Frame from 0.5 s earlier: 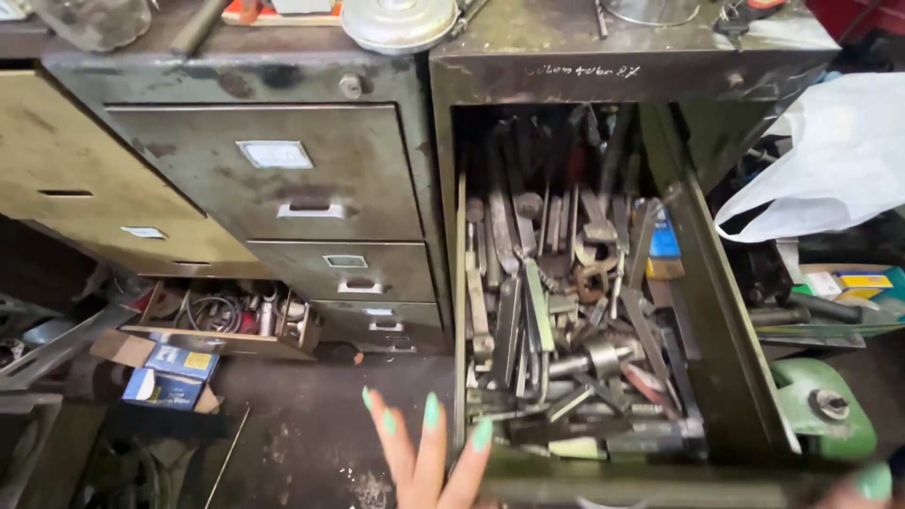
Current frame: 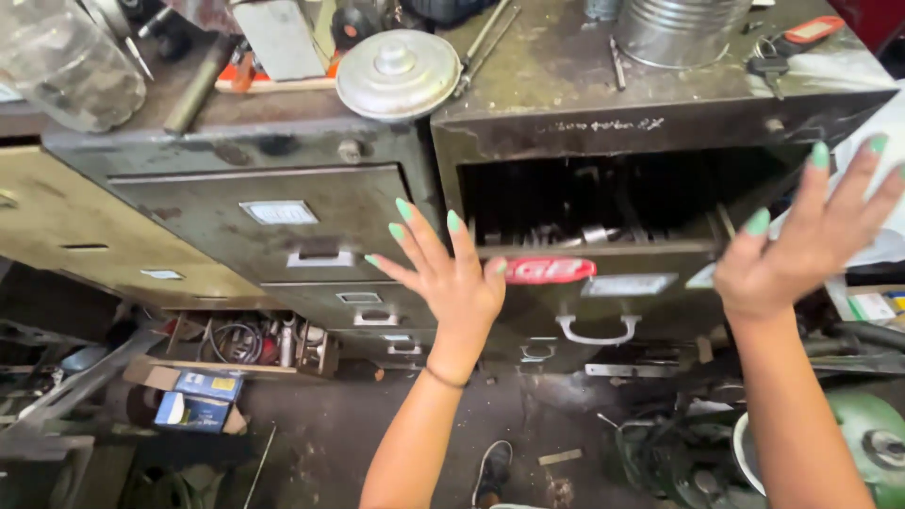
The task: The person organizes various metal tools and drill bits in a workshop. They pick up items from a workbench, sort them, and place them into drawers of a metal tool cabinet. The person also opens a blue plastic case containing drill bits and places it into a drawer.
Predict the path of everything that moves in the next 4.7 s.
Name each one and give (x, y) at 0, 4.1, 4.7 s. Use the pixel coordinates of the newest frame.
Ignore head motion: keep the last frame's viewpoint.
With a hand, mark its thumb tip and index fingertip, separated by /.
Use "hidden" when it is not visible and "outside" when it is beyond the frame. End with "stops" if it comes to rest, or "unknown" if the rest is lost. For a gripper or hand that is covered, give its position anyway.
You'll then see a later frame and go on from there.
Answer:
blue Irwin drill bit case: hidden (393, 243) outside
thin steel drill bit: (617, 64) outside outside
left hand: (502, 260)/(453, 216) (279, 493)/(301, 504) outside
right hand: (762, 222)/(820, 161) (498, 370)/(452, 310) outside

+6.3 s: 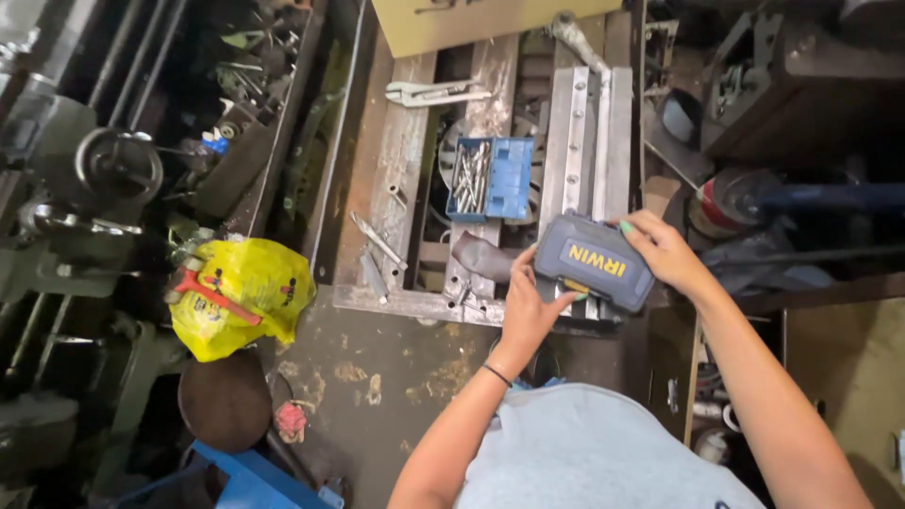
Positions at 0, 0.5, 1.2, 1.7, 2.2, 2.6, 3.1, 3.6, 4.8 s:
blue Irwin drill bit case: (595, 263) (591, 259) (589, 258) (593, 258) (591, 257) (590, 258) (590, 257) (586, 247) (586, 231)
left hand: (580, 301)/(536, 279) (586, 293)/(544, 283) (557, 256)/(524, 254) (550, 271)/(528, 274) (549, 272)/(531, 282) (574, 296)/(530, 284) (557, 302)/(524, 259) (544, 200)/(518, 217) (543, 166)/(538, 163)
right hand: (620, 229)/(610, 222) (594, 300)/(601, 231) (564, 293)/(613, 239) (573, 302)/(627, 237) (582, 297)/(622, 247) (615, 320)/(653, 230) (635, 302)/(626, 222) (643, 188)/(653, 230) (635, 294)/(643, 311)

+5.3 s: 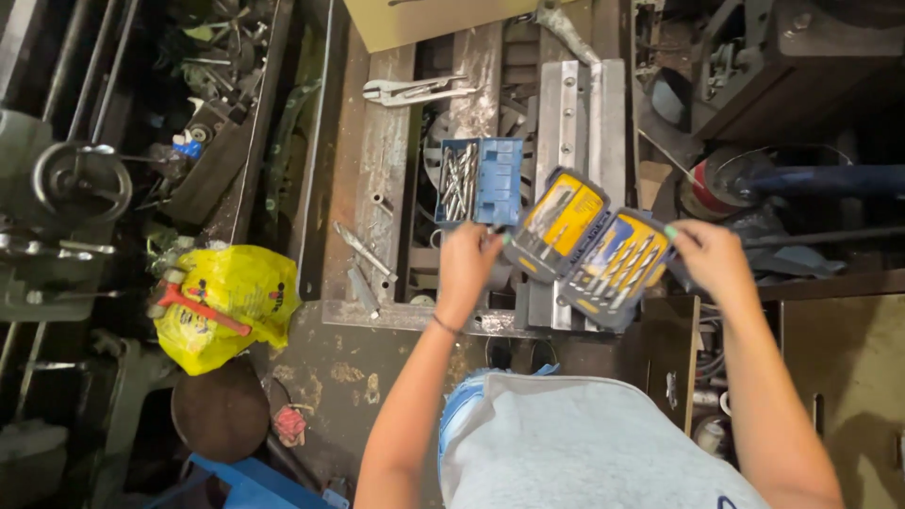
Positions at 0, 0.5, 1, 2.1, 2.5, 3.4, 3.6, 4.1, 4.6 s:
thin steel drill bit: hidden hidden (548, 252) (568, 247) (564, 249) (564, 249) (568, 242) (565, 255) (567, 260)
left hand: (503, 241)/(488, 248) (515, 286)/(503, 304) (543, 278)/(505, 225) (518, 287)/(512, 278) (515, 287)/(513, 284) stops
right hand: (672, 234)/(666, 229) (647, 203)/(638, 199) (619, 212)/(616, 195) (571, 237)/(568, 213) (562, 242)/(559, 217) (566, 220)/(566, 214) (570, 211)/(577, 203) (564, 232)/(566, 221) (568, 242)/(567, 231)

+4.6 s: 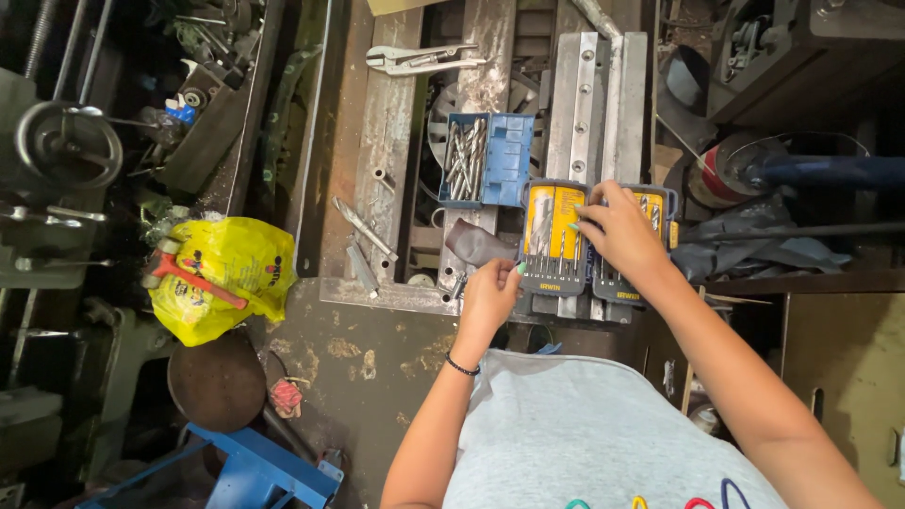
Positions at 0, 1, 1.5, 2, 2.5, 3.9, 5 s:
blue Irwin drill bit case: (593, 242) (593, 242) (592, 241) (599, 243) (628, 243) (627, 238) (590, 267)
left hand: (521, 271)/(516, 271) (521, 272)/(516, 271) (521, 270)/(516, 269) (542, 276)/(526, 248) (598, 278)/(583, 231) (659, 300)/(649, 254) (571, 261)/(562, 217)
right hand: (579, 227)/(578, 215) (589, 222)/(581, 216) (604, 232)/(595, 205) (659, 249)/(677, 220) (672, 246)/(676, 228) (672, 224)/(666, 218) (587, 270)/(585, 238)

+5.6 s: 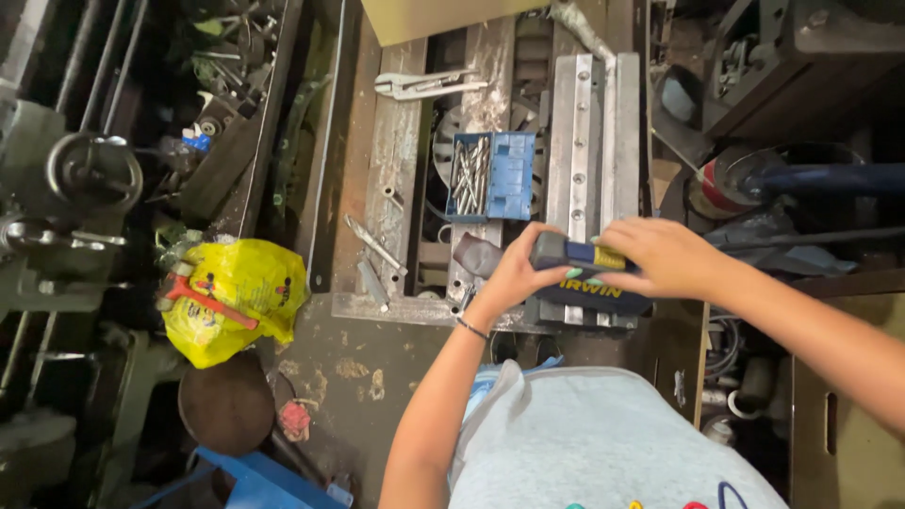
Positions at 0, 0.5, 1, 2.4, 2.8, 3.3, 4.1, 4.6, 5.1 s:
blue Irwin drill bit case: (590, 274) (636, 318) outside outside outside outside outside outside outside
left hand: (574, 279)/(561, 236) (611, 307)/(596, 276) outside outside outside outside outside outside outside
right hand: (600, 284)/(605, 247) (682, 317)/(698, 291) outside outside outside outside outside outside outside

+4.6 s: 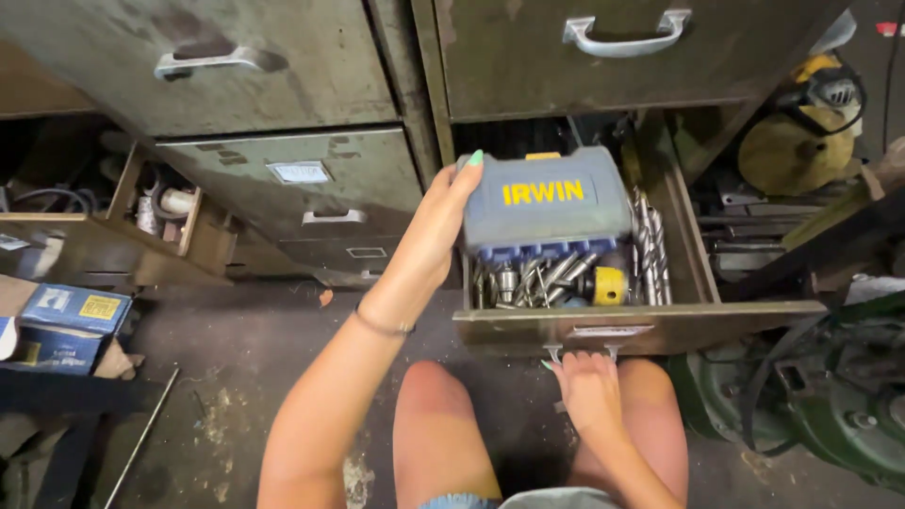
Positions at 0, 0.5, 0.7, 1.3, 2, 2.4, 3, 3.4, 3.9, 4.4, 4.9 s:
blue Irwin drill bit case: (543, 202) (536, 246) (529, 254) (528, 257) (509, 249) (509, 249) (509, 249) hidden hidden hidden hidden
olive metal drawer of drill bits with white label: (601, 335) (599, 348) (595, 349) (604, 353) (585, 335) (560, 321) (569, 237) (561, 179) (550, 172) (529, 49) (529, 49)
left hand: (479, 154)/(485, 166) (513, 203)/(481, 204) (493, 228)/(487, 233) (477, 232)/(491, 234) (482, 345)/(484, 297) (525, 357)/(506, 312) (514, 209)/(500, 166) (506, 126)/(484, 87) (516, 112)/(493, 71) (377, 323)/(333, 250) outside
right hand: (548, 363)/(568, 375) (549, 378)/(568, 389) (548, 378)/(567, 390) (552, 385)/(572, 396) (711, 364)/(737, 353) (669, 326)/(732, 273) (663, 186)/(712, 127) (655, 99)/(712, 53) (656, 87)/(709, 50) (353, 256)/(334, 167) unknown

